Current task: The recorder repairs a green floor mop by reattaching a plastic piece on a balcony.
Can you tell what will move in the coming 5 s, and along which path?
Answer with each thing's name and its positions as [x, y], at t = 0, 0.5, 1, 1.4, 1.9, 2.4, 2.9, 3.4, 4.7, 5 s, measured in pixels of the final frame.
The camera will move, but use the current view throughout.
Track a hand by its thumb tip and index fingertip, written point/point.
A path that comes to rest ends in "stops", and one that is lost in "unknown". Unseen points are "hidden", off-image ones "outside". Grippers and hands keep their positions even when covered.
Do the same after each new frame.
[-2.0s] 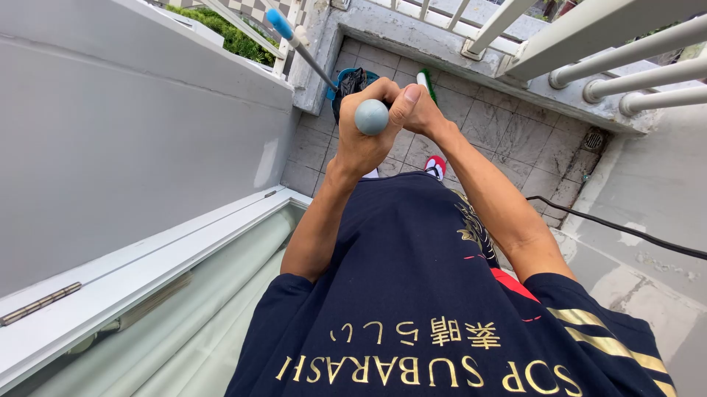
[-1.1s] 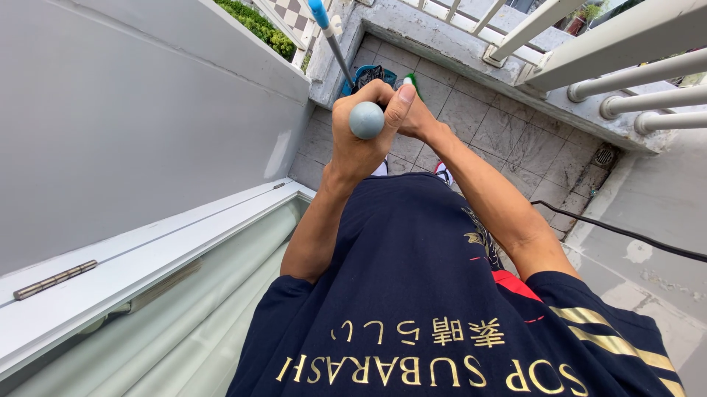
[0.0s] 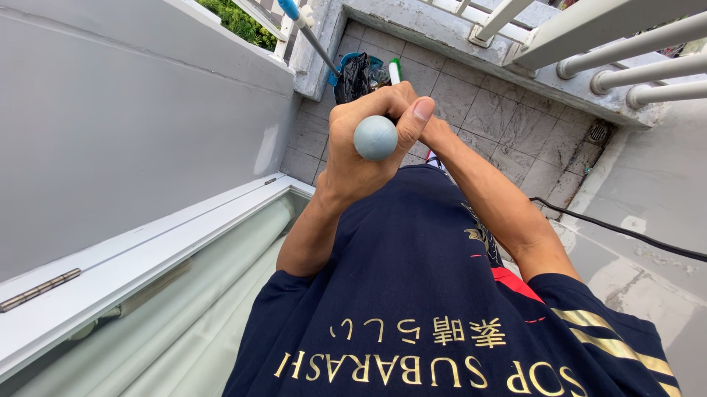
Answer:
green long-handled broom with grey cap: [392, 112] [416, 113] [426, 108] [428, 109] [423, 108] [414, 105] [412, 103] [409, 103] [390, 105] [388, 107]
left hand: [424, 112]/[409, 133] [458, 107]/[439, 129] [467, 92]/[439, 111] [478, 98]/[442, 118] [470, 96]/[429, 109] [466, 102]/[422, 108] [467, 99]/[426, 107] [466, 89]/[432, 104] [451, 89]/[417, 113] [451, 90]/[418, 113]
right hand: [373, 109]/[391, 115] [384, 113]/[400, 116] [387, 110]/[393, 103] [390, 107]/[399, 100] [394, 97]/[403, 89] [389, 80]/[406, 76] [386, 78]/[395, 76] [383, 77]/[391, 71] [366, 83]/[368, 81] [362, 83]/[360, 82]

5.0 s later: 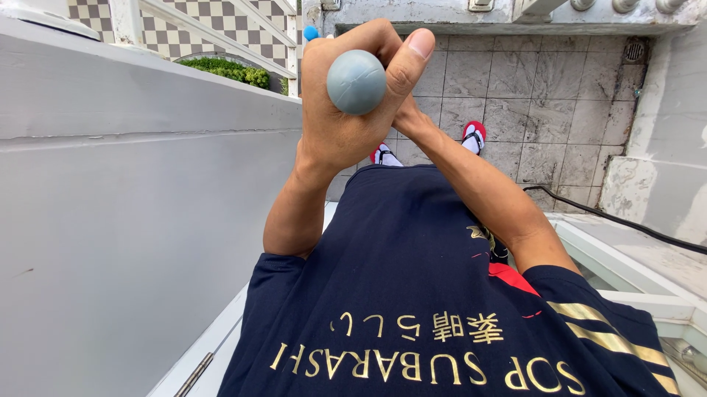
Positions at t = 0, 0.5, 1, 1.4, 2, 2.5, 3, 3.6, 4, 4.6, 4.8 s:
green long-handled broom with grey cap: [373, 93] [374, 91] [387, 87] [434, 80] [434, 79] [409, 74] [407, 77] [488, 76] [562, 51] [648, 9] outside
left hand: [423, 49]/[400, 85] [425, 47]/[397, 86] [434, 29]/[404, 71] [484, 27]/[449, 66] [458, 31]/[432, 65] [428, 31]/[405, 65] [444, 35]/[421, 67] [581, 23]/[539, 44] [680, 4]/outside outside outside
right hand: [344, 81]/[343, 81] [335, 89]/[339, 82] [352, 80]/[360, 62] [385, 74]/[395, 62] [416, 82]/[416, 87] [393, 81]/[395, 82] [364, 80]/[370, 67] [435, 66]/[420, 59] [491, 60]/[486, 39] [574, 16]/[568, 15] outside

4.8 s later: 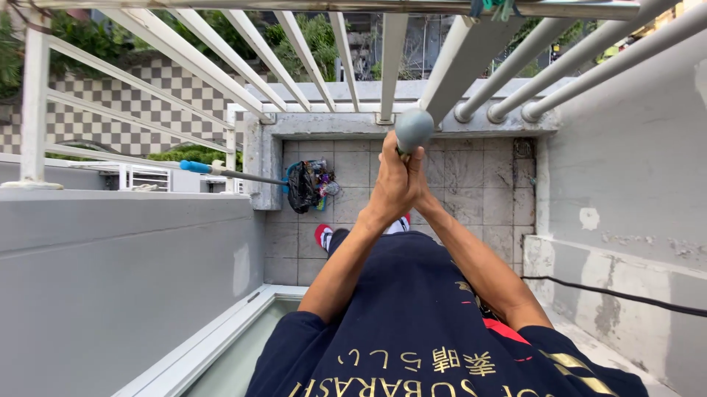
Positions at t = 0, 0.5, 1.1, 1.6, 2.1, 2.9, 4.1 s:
green long-handled broom with grey cap: [407, 163] [421, 118] [446, 44] [456, 28] [451, 15] [445, 8] [436, 41]
left hand: [419, 150]/[408, 130] [429, 114]/[428, 89] [447, 15]/outside outside outside outside outside
right hand: [391, 158]/[386, 156] [407, 120]/[416, 104] [425, 39]/[431, 28] [442, 11]/[450, 8] [447, 3]/outside outside outside

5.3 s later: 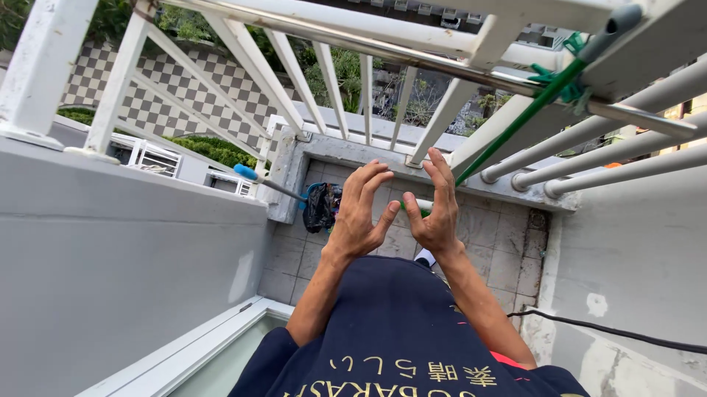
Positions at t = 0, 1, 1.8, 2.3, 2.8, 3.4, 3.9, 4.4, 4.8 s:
blue long-handled dustpan with black plastic bag: [305, 200] [305, 200] [305, 200] [305, 200] [305, 200] [245, 207] [251, 208] [257, 213] [258, 215]
left hand: [399, 205]/[389, 174] [338, 235]/[325, 211] [308, 267]/[293, 245] [227, 237]/[218, 219] [210, 213]/[203, 194] [239, 202]/[238, 185] [241, 196]/[244, 183] [246, 199]/[249, 187] [245, 203]/[249, 191]
right hand: [408, 195]/[427, 165] [358, 224]/[370, 195] [325, 253]/[331, 224] [266, 236]/[269, 208] [231, 220]/[234, 193] [249, 203]/[253, 179] [248, 198]/[256, 179] [248, 197]/[254, 185] [249, 198]/[256, 189]

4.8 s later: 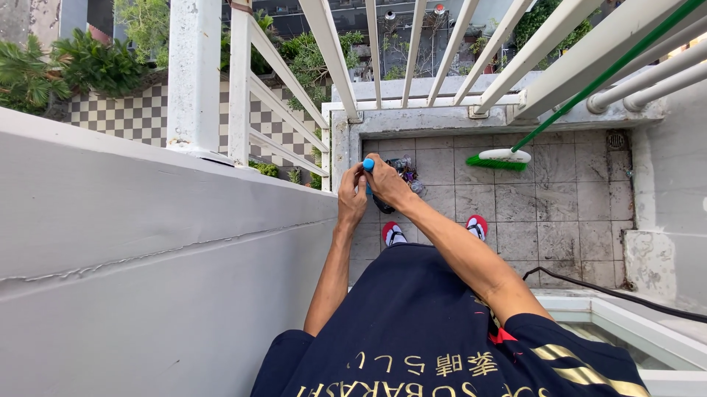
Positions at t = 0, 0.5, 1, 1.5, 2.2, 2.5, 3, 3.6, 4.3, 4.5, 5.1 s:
blue long-handled dustpan with black plastic bag: [378, 184] [396, 179] [420, 184] [442, 188] [468, 194] [480, 196] [489, 195] [485, 189] [496, 186] [501, 184] [528, 184]
left hand: [362, 175]/[362, 162] [369, 180]/[370, 167] [405, 189]/[403, 172] [441, 196]/[444, 181] [503, 219]/[505, 204] [525, 226]/[531, 214] [549, 222]/[556, 214] [558, 216]/[570, 204] [585, 201]/[591, 190] [603, 196]/[609, 185] [656, 192]/[661, 181]
right hand: [364, 169]/[368, 158] [371, 177]/[375, 168] [404, 189]/[407, 176] [449, 198]/[453, 182] [529, 222]/[530, 204] [565, 231]/[561, 216] [603, 231]/[598, 218] [618, 214]/[624, 210] [643, 188]/[659, 177] [663, 180]/[684, 169] outside

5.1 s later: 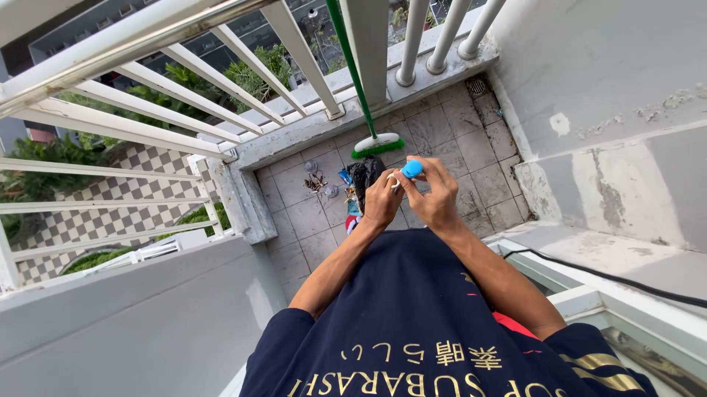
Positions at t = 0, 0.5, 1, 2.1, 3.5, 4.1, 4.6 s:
blue long-handled dustpan with black plastic bag: [373, 182] [451, 167] [513, 146] [619, 73] outside outside outside
left hand: [405, 183]/[400, 173] [469, 169]/[471, 156] [526, 147]/[531, 131] [634, 75]/[643, 57] outside outside outside
right hand: [396, 174]/[409, 159] [480, 157]/[494, 140] [561, 122]/[572, 106] [700, 29]/outside outside outside outside

